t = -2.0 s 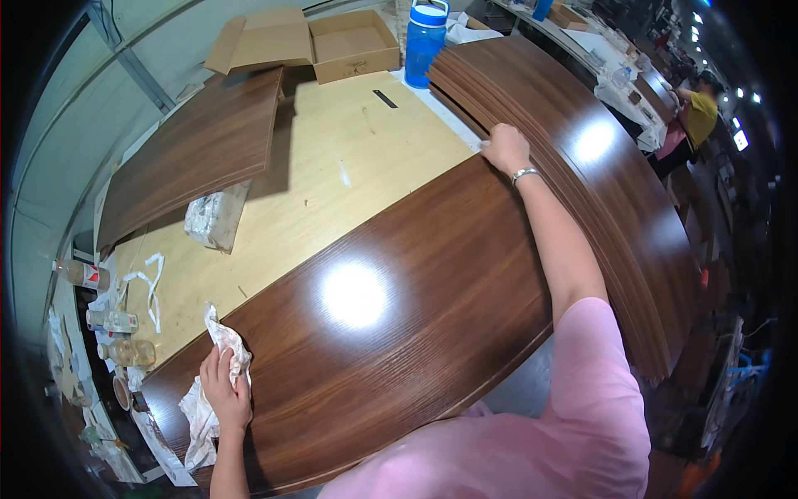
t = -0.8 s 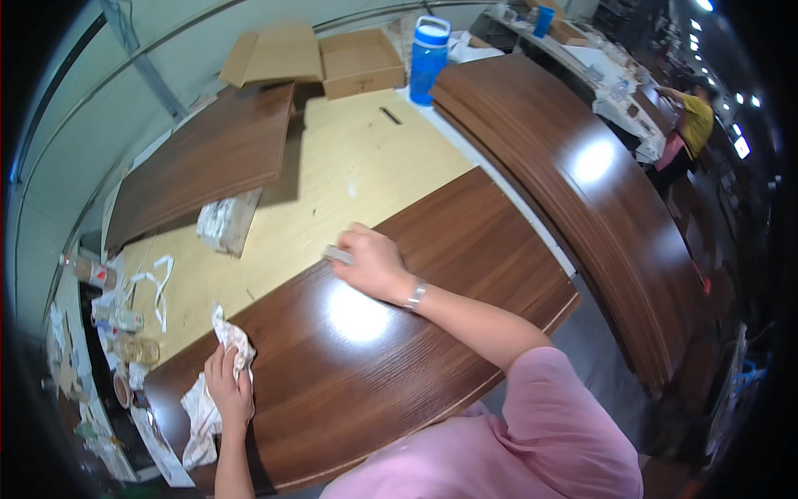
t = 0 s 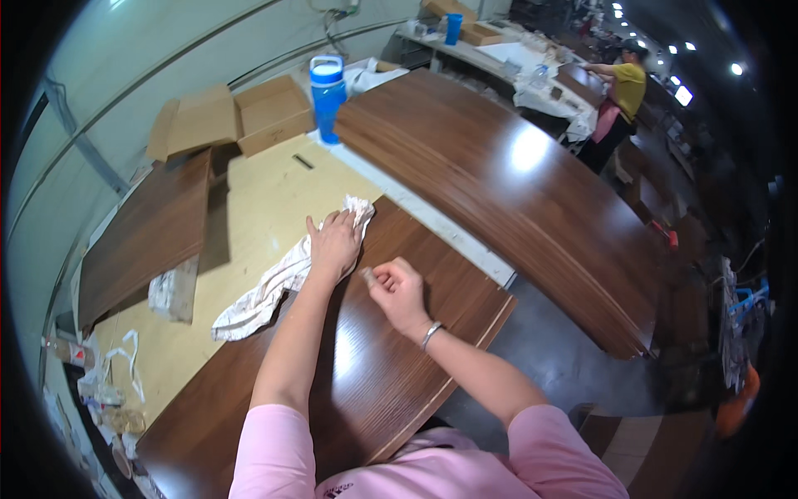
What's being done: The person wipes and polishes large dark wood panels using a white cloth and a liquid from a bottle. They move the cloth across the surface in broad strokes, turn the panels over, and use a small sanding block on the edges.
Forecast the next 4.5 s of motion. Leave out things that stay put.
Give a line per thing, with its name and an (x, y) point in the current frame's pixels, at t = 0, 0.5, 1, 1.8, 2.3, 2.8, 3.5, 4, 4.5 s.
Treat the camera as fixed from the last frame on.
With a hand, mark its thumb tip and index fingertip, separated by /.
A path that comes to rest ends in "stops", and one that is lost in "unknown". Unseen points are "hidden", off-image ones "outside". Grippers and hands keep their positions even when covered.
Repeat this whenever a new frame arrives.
stained white cloth: (293, 268) (178, 421) (179, 412) (175, 485) (178, 485) (177, 483) (175, 480) (215, 470) (221, 462)
small thin sanding pad: (369, 276) (382, 268) (401, 262) (358, 271) (157, 414) (181, 373) (220, 338) (183, 402) (173, 443)
left hand: (357, 228)/(350, 214) (186, 381)/(183, 374) (209, 378)/(197, 359) (179, 460)/(163, 449) (184, 457)/(167, 447) (185, 456)/(168, 447) (184, 459)/(166, 448) (221, 445)/(212, 424) (175, 451)/(176, 453)
right hand: (367, 278)/(375, 279) (381, 270)/(385, 270) (400, 263)/(400, 261) (354, 269)/(362, 271) (163, 417)/(162, 411) (181, 376)/(188, 370) (217, 339)/(230, 334) (185, 405)/(178, 391) (274, 483)/(231, 467)

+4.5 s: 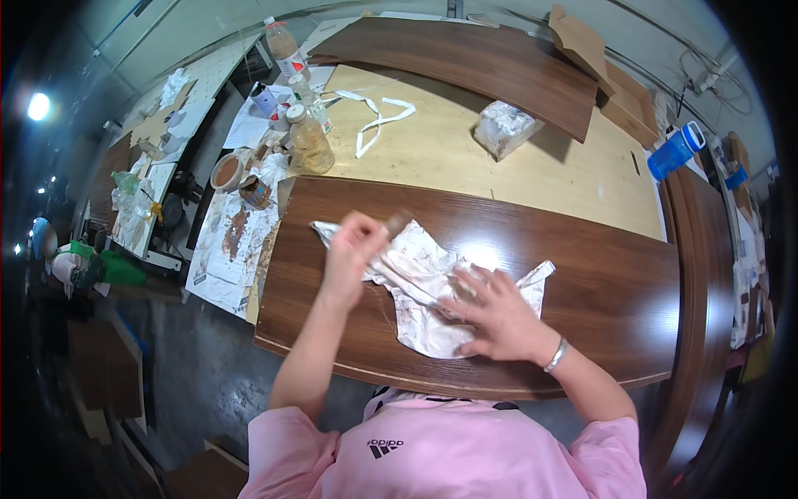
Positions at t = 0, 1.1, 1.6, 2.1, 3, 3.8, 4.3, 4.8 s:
stained white cloth: (430, 287) hidden (557, 233) (559, 231) (375, 180) (499, 211) (473, 200) (438, 195)
small thin sanding pad: (395, 225) (405, 177) (420, 183) (330, 172) (299, 180) (307, 178) (215, 240) hidden
left hand: (387, 232)/(380, 234) (404, 188)/(410, 177) (412, 185)/(417, 181) (318, 178)/(325, 174) (291, 188)/(293, 182) (298, 183)/(299, 180) (226, 243)/(224, 237) (341, 221)/(339, 201)

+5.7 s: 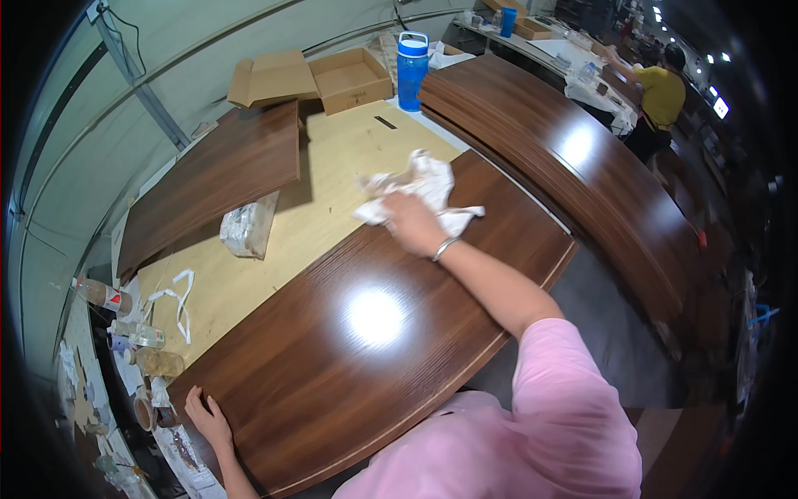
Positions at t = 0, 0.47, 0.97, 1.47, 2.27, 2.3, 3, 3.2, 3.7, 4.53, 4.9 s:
stained white cloth: (418, 193) (454, 154) (445, 172) (333, 232) (285, 462) (300, 460) (381, 449) (377, 453) (394, 453) (425, 442) (522, 316)
dark wood panel with moulded edge: (380, 324) (390, 315) (360, 332) (309, 376) (280, 496) (280, 496) (391, 329) (395, 311) (410, 301) (507, 304) (562, 233)
left hand: (207, 401)/(198, 391) (203, 405)/(195, 396) (207, 396)/(198, 387) (217, 378)/(209, 376) (305, 458)/(281, 452) (313, 464)/(293, 455) (350, 448)/(359, 442) (365, 447)/(365, 445) (393, 443)/(391, 444) (401, 425)/(404, 429) (513, 281)/(516, 278)
right hand: (391, 221)/(384, 208) (462, 142)/(465, 136) (440, 174)/(437, 173) (327, 241)/(314, 231) (282, 424)/(279, 423) (287, 412)/(286, 410) (492, 171)/(496, 170) (454, 157)/(464, 158) (461, 160)/(464, 161) (655, 201)/(650, 203) (700, 269)/(697, 269)

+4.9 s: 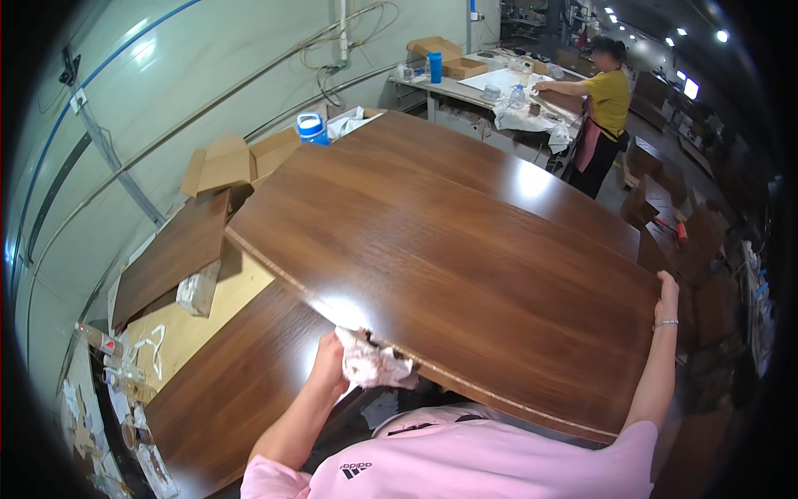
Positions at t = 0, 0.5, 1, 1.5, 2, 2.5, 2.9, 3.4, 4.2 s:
stained white cloth: (372, 362) (422, 256) (416, 249) (414, 254) (350, 269) (220, 381) (258, 364) (368, 240) (251, 337)
dark wood panel with moulded edge: (443, 277) (494, 221) (504, 209) (514, 207) (418, 198) stops
dark wood panel with drilled holes: (237, 387) (237, 387) (237, 387) (237, 387) (237, 387) (237, 387) (237, 387) (237, 387) (209, 407)
left hand: (358, 330)/(362, 327) (412, 233)/(419, 238) (410, 221)/(412, 230) (408, 223)/(406, 229) (366, 290)/(361, 268) (236, 391)/(224, 376) (242, 375)/(226, 361) (237, 389)/(228, 383) (235, 391)/(224, 384)
right hand: (659, 272)/(655, 273) (653, 258)/(651, 263) (638, 235)/(644, 249) (633, 231)/(644, 234) (407, 256)/(407, 240) (373, 303)/(374, 280) (270, 391)/(247, 359) (368, 236)/(353, 223) (259, 364)/(237, 341)

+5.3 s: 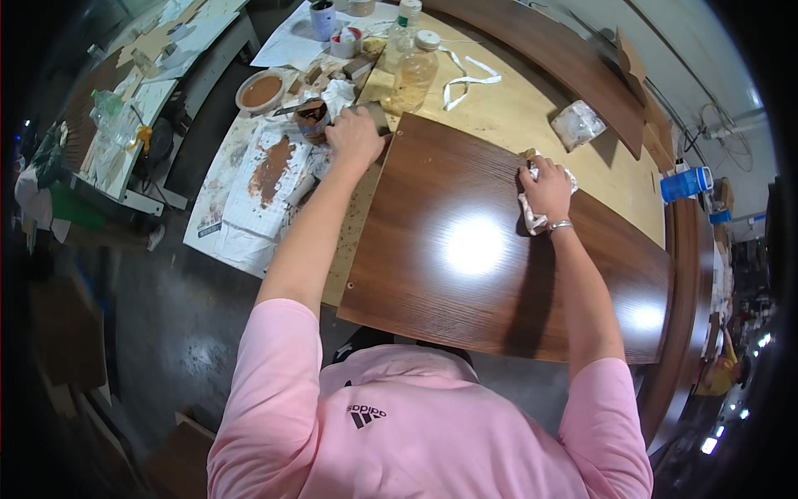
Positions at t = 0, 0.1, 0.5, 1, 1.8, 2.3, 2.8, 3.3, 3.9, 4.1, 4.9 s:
stained white cloth: (544, 193) (547, 193) (547, 192) (543, 190) (547, 193) (498, 212) (479, 227) (479, 227) (426, 272) (422, 266) (508, 239)
dark wood panel with drilled holes: (505, 256) (508, 253) (506, 248) (523, 259) stops
grey-brown sanding block: (373, 119) (372, 120) (345, 144) (381, 130) (317, 309) (283, 303) (501, 244) (559, 272) (398, 100) (522, 143) (656, 227)
white-capped bottle of yellow liquid: (414, 75) (414, 75) (414, 75) (414, 75) (414, 75) (414, 75) (417, 71) (420, 54) (412, 65) stops
left hand: (382, 137)/(356, 117) (383, 140)/(359, 120) (349, 164)/(342, 128) (368, 166)/(392, 128) (303, 345)/(323, 307) (295, 332)/(298, 288) (426, 121)/(401, 81) (425, 79)/(397, 54) (433, 305)/(448, 281) (416, 297)/(431, 276) (513, 263)/(527, 233)
right hand: (523, 169)/(532, 160) (526, 169)/(534, 160) (530, 170)/(537, 160) (528, 170)/(534, 162) (533, 173)/(538, 165) (475, 237)/(480, 214) (513, 281)/(524, 228) (555, 299)/(572, 273) (393, 117)/(408, 97) (512, 156)/(524, 144) (641, 228)/(643, 228)

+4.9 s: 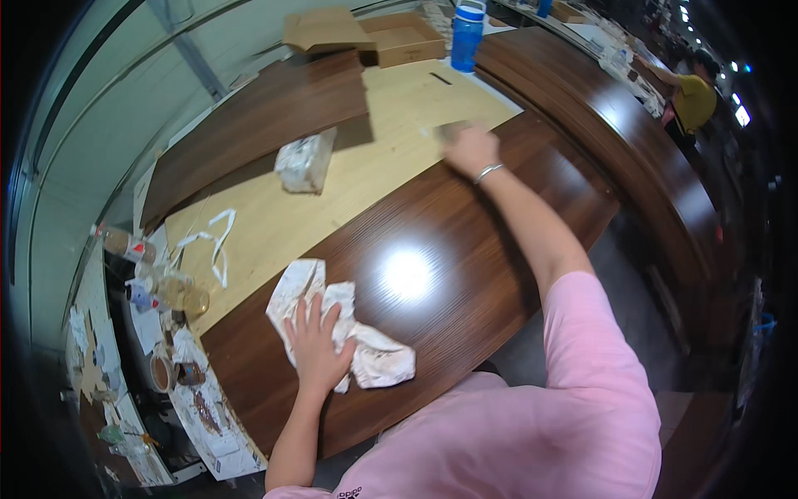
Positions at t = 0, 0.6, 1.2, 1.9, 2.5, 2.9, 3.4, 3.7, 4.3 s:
stained white cloth: (334, 327) (311, 341) (309, 336) (294, 330) (300, 320) (298, 290) (297, 295) (293, 308) (282, 343)
grey-brown sanding block: (451, 133) (478, 121) (594, 172) (578, 235) (525, 283) (308, 441) (331, 434) (309, 451) (363, 356)
left hand: (351, 342)/(336, 312) (329, 352)/(315, 328) (325, 342)/(308, 323) (307, 332)/(295, 312) (305, 327)/(297, 307) (299, 286)/(290, 259) (300, 284)/(289, 259) unknown
right hand: (448, 147)/(455, 140) (481, 135)/(480, 119) (588, 174)/(596, 166) (570, 255)/(577, 222) (512, 311)/(527, 271) (323, 458)/(297, 436) (342, 448)/(326, 433) (334, 464)/(306, 452) (369, 386)/(381, 348)

